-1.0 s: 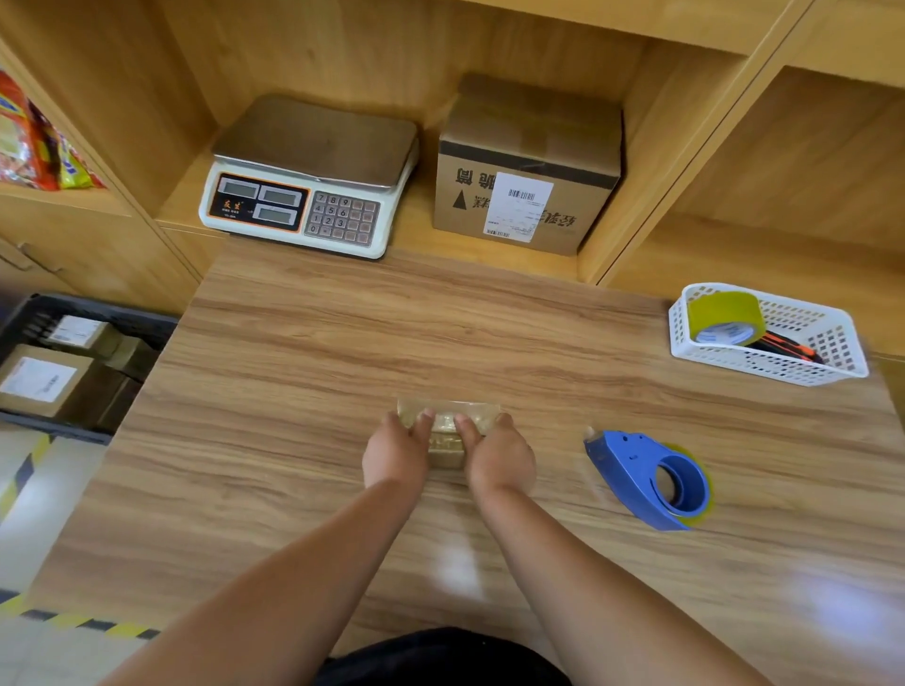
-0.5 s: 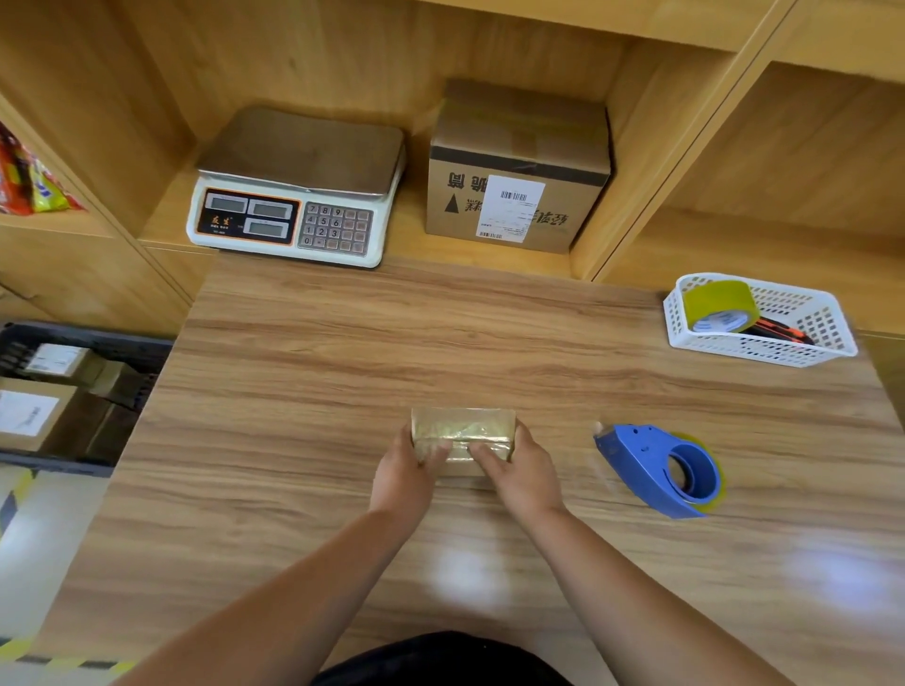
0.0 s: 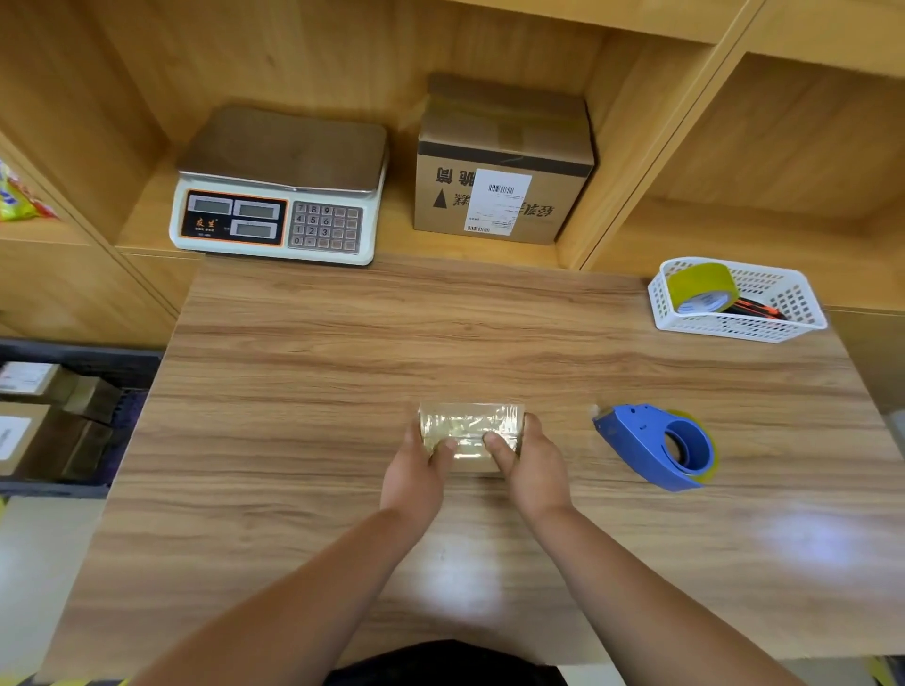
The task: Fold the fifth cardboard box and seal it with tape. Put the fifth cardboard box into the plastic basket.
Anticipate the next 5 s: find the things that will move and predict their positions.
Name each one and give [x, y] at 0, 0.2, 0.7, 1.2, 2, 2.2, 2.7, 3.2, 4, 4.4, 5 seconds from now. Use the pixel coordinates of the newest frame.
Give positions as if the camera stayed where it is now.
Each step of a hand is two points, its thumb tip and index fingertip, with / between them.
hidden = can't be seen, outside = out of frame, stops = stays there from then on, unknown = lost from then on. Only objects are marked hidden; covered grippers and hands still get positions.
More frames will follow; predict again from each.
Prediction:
small taped cardboard box with white label: [471, 436] [458, 427] [431, 474] [234, 587] outside outside outside outside outside outside [38, 372]
left hand: [450, 439]/[423, 410] [425, 463]/[411, 413] [401, 516]/[391, 480] [204, 669]/[167, 623] outside outside outside outside outside outside [0, 380]/[14, 364]
right hand: [488, 431]/[516, 419] [477, 464]/[503, 426] [459, 497]/[470, 458] [281, 594]/[284, 537] outside outside outside outside outside outside [58, 381]/[74, 376]

